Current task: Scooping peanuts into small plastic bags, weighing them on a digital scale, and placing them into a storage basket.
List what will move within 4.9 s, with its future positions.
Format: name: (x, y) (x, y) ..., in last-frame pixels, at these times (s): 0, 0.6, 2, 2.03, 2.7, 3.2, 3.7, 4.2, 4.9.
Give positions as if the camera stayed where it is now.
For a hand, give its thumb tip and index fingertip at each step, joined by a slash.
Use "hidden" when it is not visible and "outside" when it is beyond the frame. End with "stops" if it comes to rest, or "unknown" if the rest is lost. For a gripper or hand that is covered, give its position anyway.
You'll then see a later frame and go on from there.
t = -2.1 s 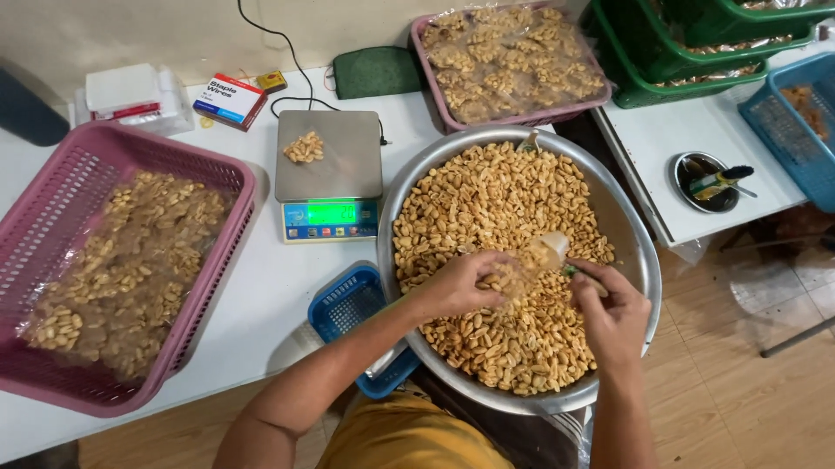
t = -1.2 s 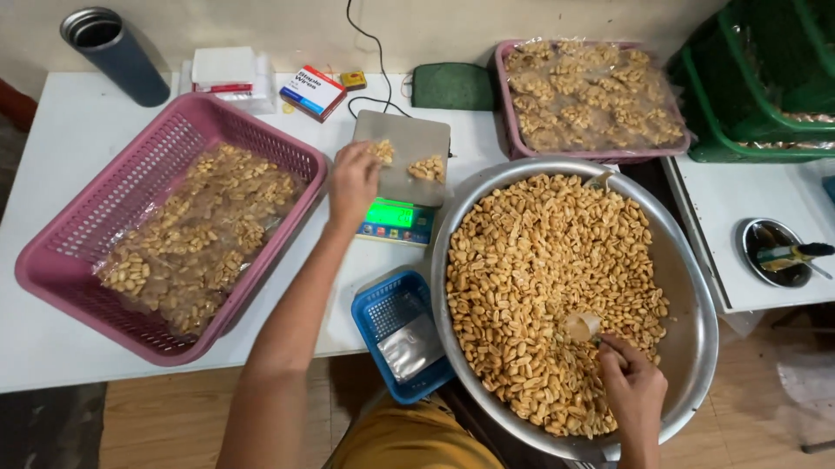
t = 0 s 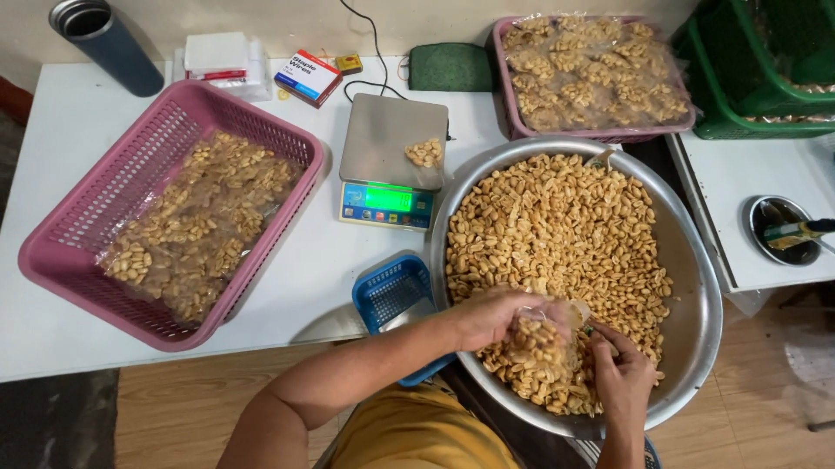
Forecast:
small clear scoop with green handle: (578, 317) (597, 321) (599, 282) (601, 282) (582, 266) (573, 287) (577, 264) (600, 269) (604, 297)
small clear peanut bag: (539, 336) (253, 134) hidden hidden hidden hidden hidden hidden hidden
small clear peanut bag: hidden hidden (550, 277) (548, 276) (546, 288) (528, 258) (548, 272) (565, 288) (412, 136)
left hand: (540, 302)/(545, 315) (273, 158)/(285, 148) (530, 284)/(528, 286) (529, 282)/(527, 284) (546, 286)/(545, 280) (521, 257)/(514, 254) (538, 270)/(533, 260) (544, 311)/(562, 279) (425, 137)/(421, 133)
right hand: (600, 340)/(594, 325) (624, 345)/(621, 331) (632, 297)/(619, 291) (632, 294)/(619, 288) (604, 296)/(597, 281) (589, 300)/(578, 297) (605, 293)/(596, 280) (622, 307)/(618, 291) (622, 318)/(614, 311)

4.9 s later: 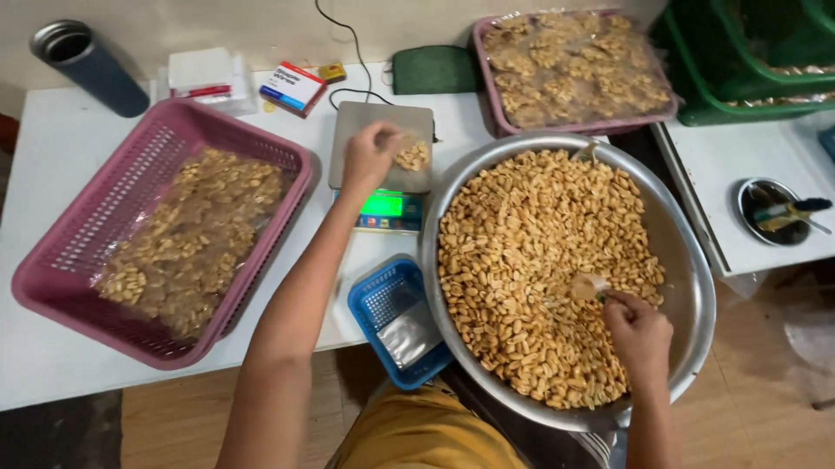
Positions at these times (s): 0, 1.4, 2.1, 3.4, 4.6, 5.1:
small clear scoop with green handle: (590, 288) (600, 273) (588, 283) (553, 269) (571, 287) (575, 294)
small clear peanut bag: (414, 158) (521, 284) hidden hidden hidden hidden
small clear peanut bag: (390, 141) (362, 152) (362, 152) (362, 152) (366, 168) (524, 294)
small clear peanut bag: hidden hidden hidden (524, 294) (403, 148) (403, 148)
left hand: (404, 141)/(400, 137) (516, 301)/(532, 270) (341, 225)/(330, 202) (533, 296)/(536, 280) (356, 154)/(360, 152) (517, 295)/(535, 283)
right hand: (608, 308)/(600, 302) (630, 309)/(623, 287) (608, 299)/(603, 293) (572, 301)/(566, 287) (590, 310)/(586, 299) (595, 319)/(587, 304)

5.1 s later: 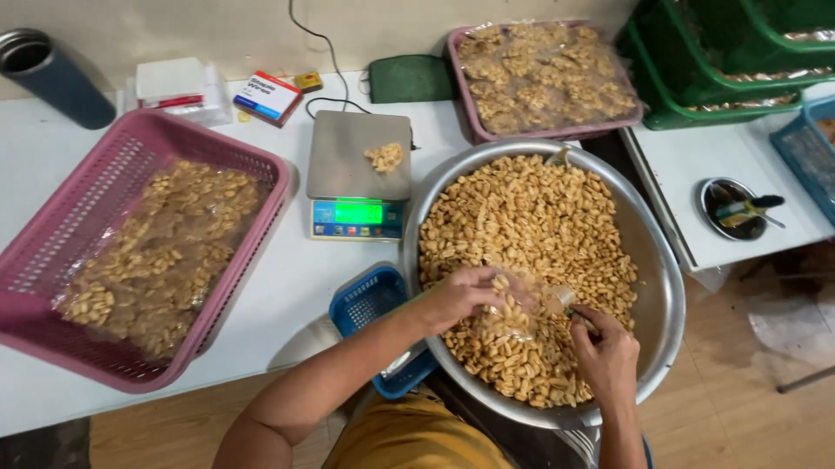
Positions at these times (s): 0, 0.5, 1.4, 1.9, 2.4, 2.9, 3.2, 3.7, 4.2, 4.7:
small clear scoop with green handle: (560, 300) (559, 313) (599, 273) (546, 303) (550, 278) (566, 276) (586, 280) (566, 302) (548, 302) (560, 307)
small clear peanut bag: (511, 302) (540, 329) hidden hidden hidden hidden hidden hidden hidden hidden
small clear peanut bag: (384, 158) (384, 158) (384, 158) (384, 158) (384, 158) (384, 158) (384, 158) (384, 158) (433, 229) (513, 292)
small clear peanut bag: hidden hidden hidden (370, 265) (503, 292) (535, 291) (516, 308) (352, 158) (344, 158) (344, 158)
left hand: (504, 303)/(522, 290) (531, 294)/(549, 310) (389, 313)/(374, 304) (381, 285)/(393, 280) (508, 301)/(501, 293) (523, 319)/(534, 294) (521, 297)/(524, 295) (360, 169)/(369, 162) (433, 211)/(431, 209) (506, 288)/(517, 282)
right hand: (580, 324)/(572, 309) (581, 331)/(571, 314) (605, 289)/(607, 286) (567, 307)/(555, 308) (581, 294)/(569, 283) (594, 306)/(587, 290) (624, 304)/(610, 288) (590, 322)/(584, 311) (576, 319)/(566, 307) (589, 326)/(579, 314)

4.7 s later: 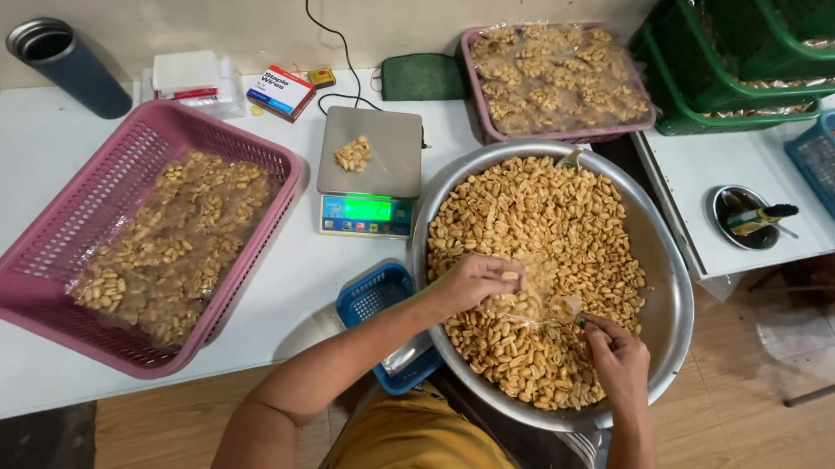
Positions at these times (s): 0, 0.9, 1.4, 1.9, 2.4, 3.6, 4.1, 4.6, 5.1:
small clear scoop with green handle: (565, 309) (564, 313) (569, 315) (591, 270) (555, 296) (594, 281) (576, 292) (561, 302) (570, 311)
small clear peanut bag: (518, 292) (535, 321) hidden hidden hidden hidden hidden hidden hidden
small clear peanut bag: (354, 155) (354, 155) (354, 155) (354, 155) (354, 155) (354, 155) (359, 150) (469, 272) (540, 315)
small clear peanut bag: hidden hidden hidden hidden (387, 266) (494, 238) (403, 157) stops
left hand: (511, 288)/(522, 283) (531, 289)/(536, 301) (310, 232)/(308, 212) (393, 312)/(379, 296) (395, 284)/(406, 282) (503, 236)/(507, 234) (356, 182)/(360, 160) (461, 256)/(480, 247) (535, 315)/(553, 289)
right hand: (593, 329)/(583, 317) (585, 330)/(575, 315) (597, 332)/(594, 324) (604, 285)/(602, 288) (572, 296)/(560, 298) (629, 304)/(616, 294) (609, 313)/(595, 306) (591, 319)/(579, 311) (599, 330)/(588, 318)

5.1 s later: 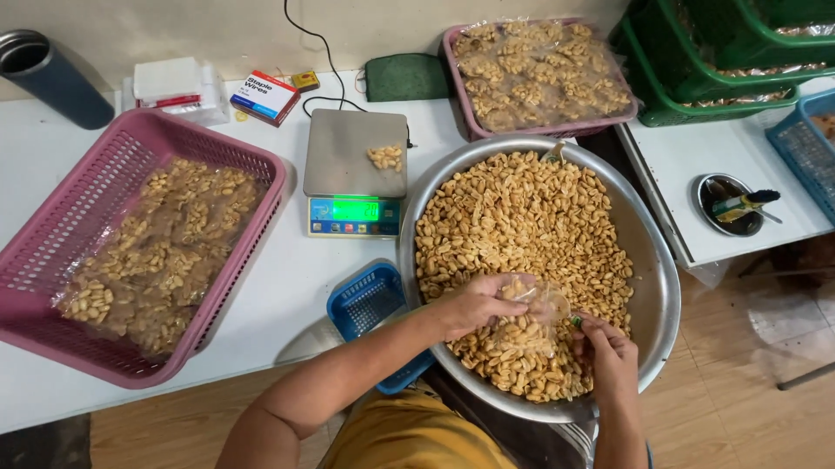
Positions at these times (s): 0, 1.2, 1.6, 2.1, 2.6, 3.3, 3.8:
small clear scoop with green handle: (558, 307) (627, 294) (555, 309) (556, 310) (547, 281) (574, 279) (582, 276)
small clear peanut bag: hidden hidden hidden (439, 283) (513, 297) (541, 294) (540, 293)
left hand: (522, 312)/(539, 286) (395, 334)/(375, 317) (392, 326)/(377, 317) (426, 294)/(430, 283) (514, 297)/(512, 286) (530, 317)/(545, 288) (540, 318)/(546, 287)
right hand: (587, 325)/(576, 314) (619, 313)/(622, 324) (571, 318)/(562, 319) (578, 312)/(568, 313) (585, 302)/(574, 289) (607, 305)/(597, 290) (614, 303)/(605, 288)

